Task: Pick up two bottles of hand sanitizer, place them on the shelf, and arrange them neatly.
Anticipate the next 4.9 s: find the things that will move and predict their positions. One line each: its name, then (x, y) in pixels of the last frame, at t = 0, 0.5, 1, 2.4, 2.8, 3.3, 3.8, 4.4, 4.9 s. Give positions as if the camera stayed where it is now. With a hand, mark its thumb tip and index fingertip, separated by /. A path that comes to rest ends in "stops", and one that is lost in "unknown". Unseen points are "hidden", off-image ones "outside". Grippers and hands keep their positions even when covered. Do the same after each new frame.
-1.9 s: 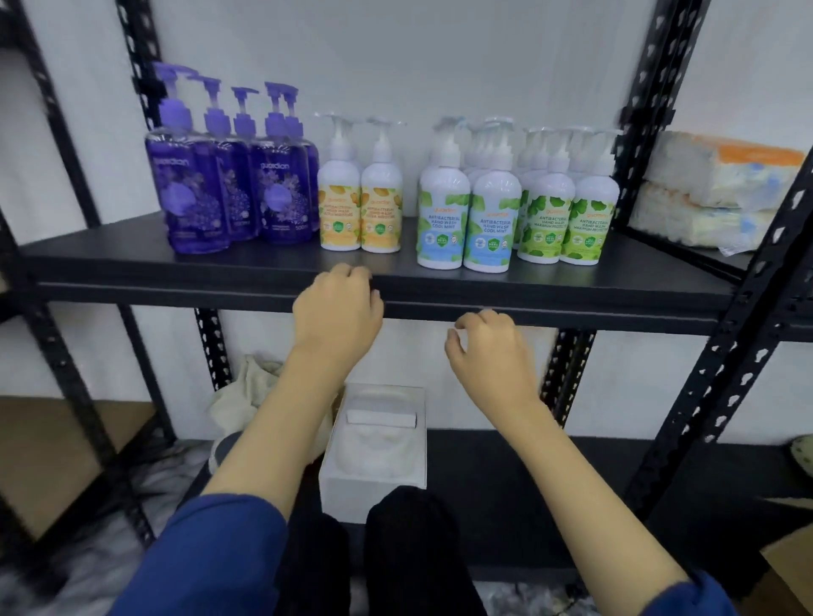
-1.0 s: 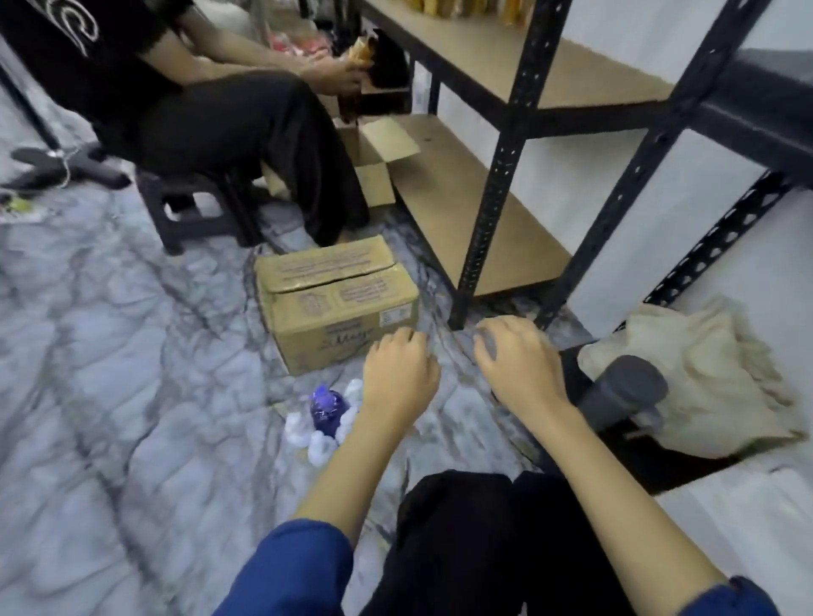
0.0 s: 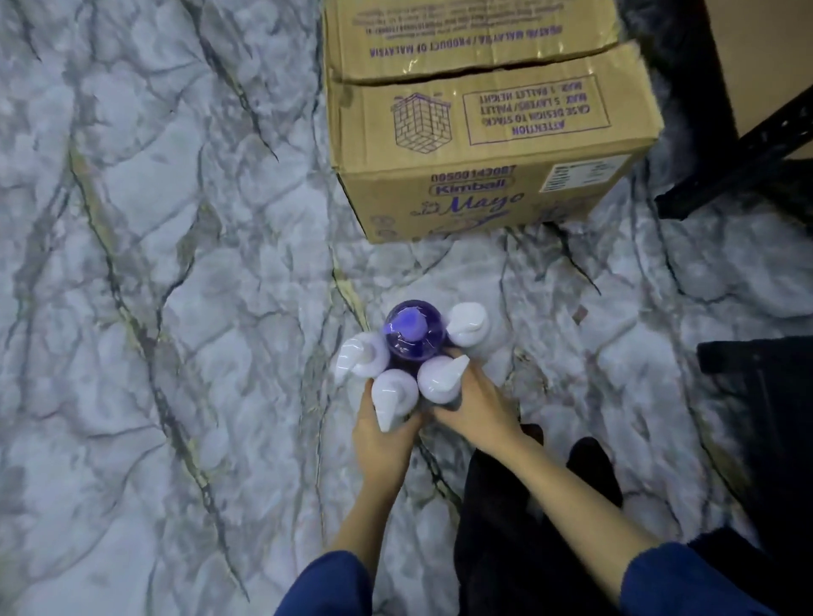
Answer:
white pump bottle with yellow label: (395, 395) (395, 399) (419, 377) hidden hidden hidden hidden hidden hidden
white pump bottle with green label: (441, 380) (453, 383) (561, 360) hidden hidden hidden hidden hidden hidden
left hand: (422, 408)/(395, 394) (427, 404)/(392, 380) (470, 397)/(397, 337) unknown
right hand: (424, 403)/(438, 353) (441, 406)/(462, 358) (522, 355)/(583, 295) unknown

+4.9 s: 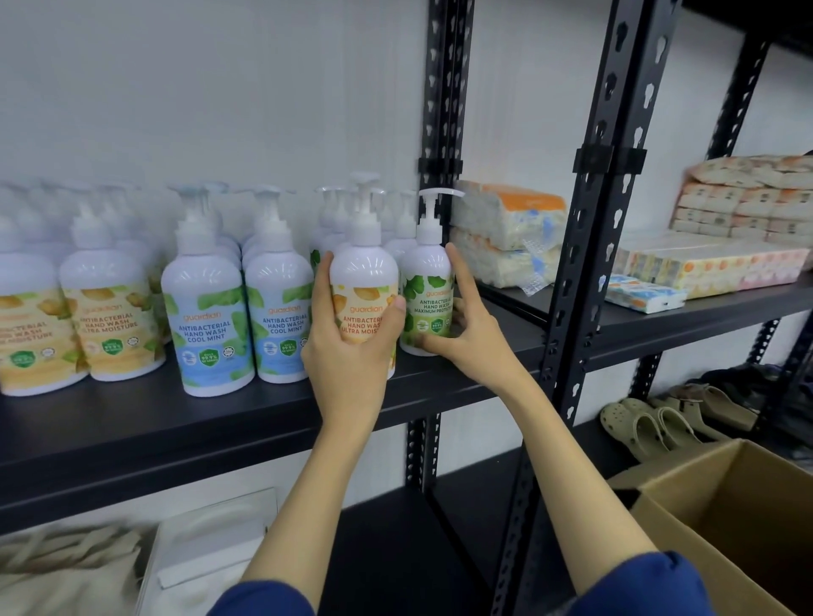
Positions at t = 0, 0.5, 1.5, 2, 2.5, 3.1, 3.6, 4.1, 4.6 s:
white pump bottle with yellow label: (365, 292) (366, 293) outside (30, 325) (87, 319) (83, 319) (77, 321) (82, 318) (73, 323)
left hand: (400, 299)/(330, 253) (404, 301)/(333, 254) outside (73, 322)/outside (118, 389)/(41, 279) (106, 385)/(28, 271) (108, 396)/(23, 269) (106, 395)/(31, 269) (84, 401)/(14, 286)
right hand: (417, 338)/(448, 244) (416, 338)/(452, 245) (126, 433)/(143, 404) (129, 429)/(146, 403) (127, 433)/(142, 403) (126, 433)/(141, 404) (126, 433)/(139, 405) (125, 434)/(138, 405) (126, 441)/(143, 409)

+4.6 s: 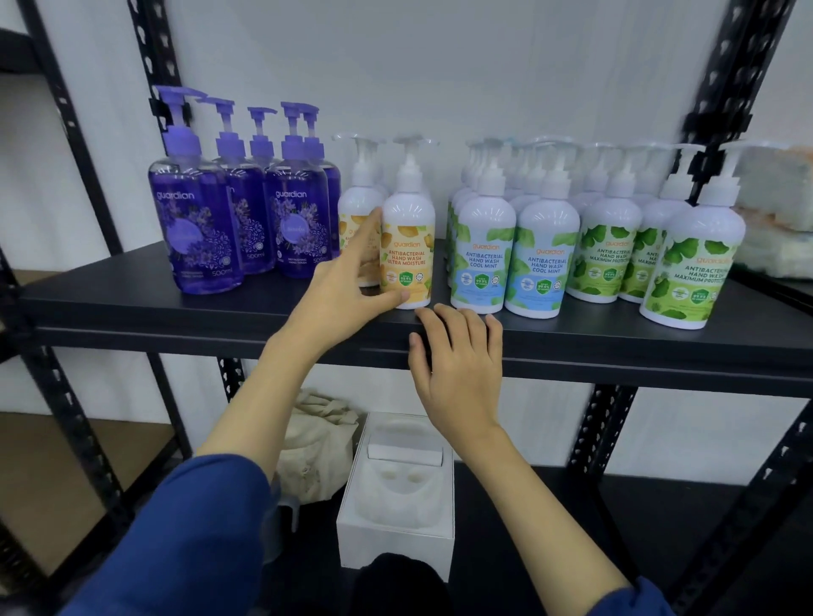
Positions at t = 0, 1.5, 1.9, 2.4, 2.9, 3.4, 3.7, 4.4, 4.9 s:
white pump bottle with yellow label: hidden outside outside outside outside outside outside (206, 246) (346, 232)
white pump bottle with green label: hidden outside outside outside outside outside outside (322, 248) (458, 248)
left hand: (406, 292)/(381, 208) outside outside outside outside unknown
right hand: (419, 328)/(427, 311) outside outside outside outside outside outside (299, 240)/(361, 179) (434, 244)/(494, 191)

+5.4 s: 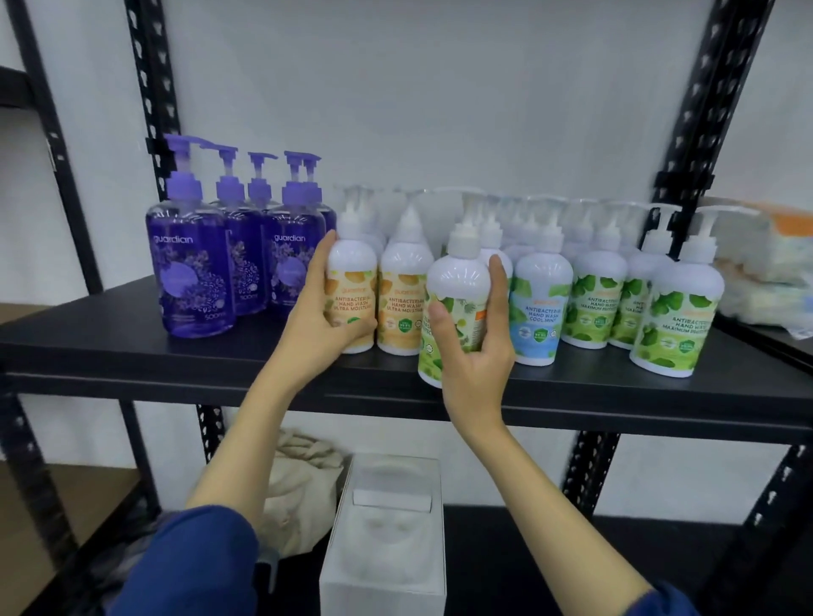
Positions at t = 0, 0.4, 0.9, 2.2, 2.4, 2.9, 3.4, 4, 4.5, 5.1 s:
white pump bottle with green label: (455, 307) (455, 307) (453, 306) (458, 307) (504, 312) (636, 308) (619, 303) (614, 300) (625, 301) (624, 301)
left hand: (372, 320)/(336, 231) (370, 321)/(325, 232) (376, 321)/(324, 235) (375, 313)/(328, 237) (411, 308)/(398, 275) (529, 377)/(520, 360) stops
right hand: (437, 301)/(496, 254) (435, 300)/(495, 254) (435, 301)/(493, 255) (441, 302)/(498, 256) (486, 304)/(550, 261) (615, 300)/(677, 263) (579, 322)/(651, 286) (580, 326)/(641, 293) (588, 328)/(659, 289) (592, 332)/(654, 300)

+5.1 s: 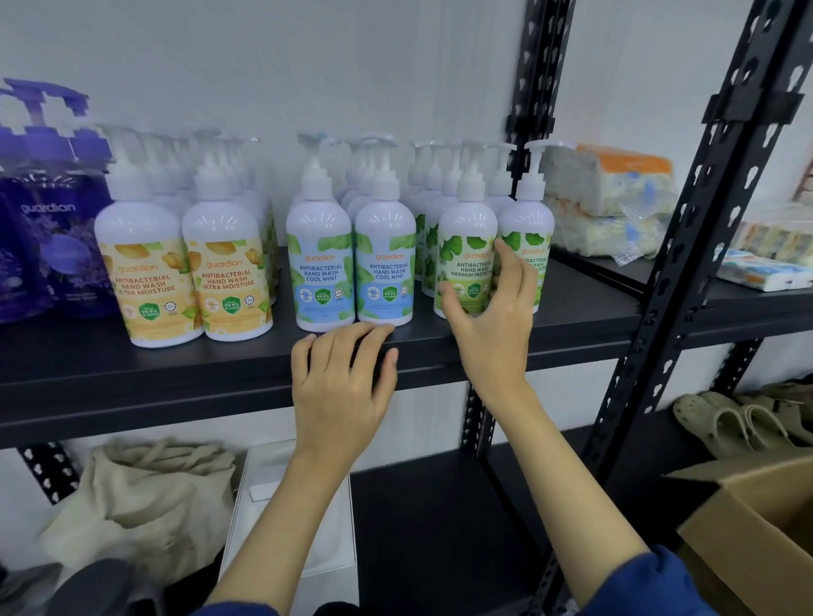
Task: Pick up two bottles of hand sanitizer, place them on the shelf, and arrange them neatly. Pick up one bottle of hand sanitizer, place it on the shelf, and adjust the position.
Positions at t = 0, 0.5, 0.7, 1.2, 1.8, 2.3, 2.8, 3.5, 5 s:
left hand: (383, 340)/(375, 321) (383, 341)/(375, 321) (382, 342)/(375, 322) (355, 353)/(346, 344) outside unknown
right hand: (444, 283)/(497, 243) (450, 281)/(499, 248) (449, 284)/(496, 250) (449, 326)/(449, 318) outside unknown

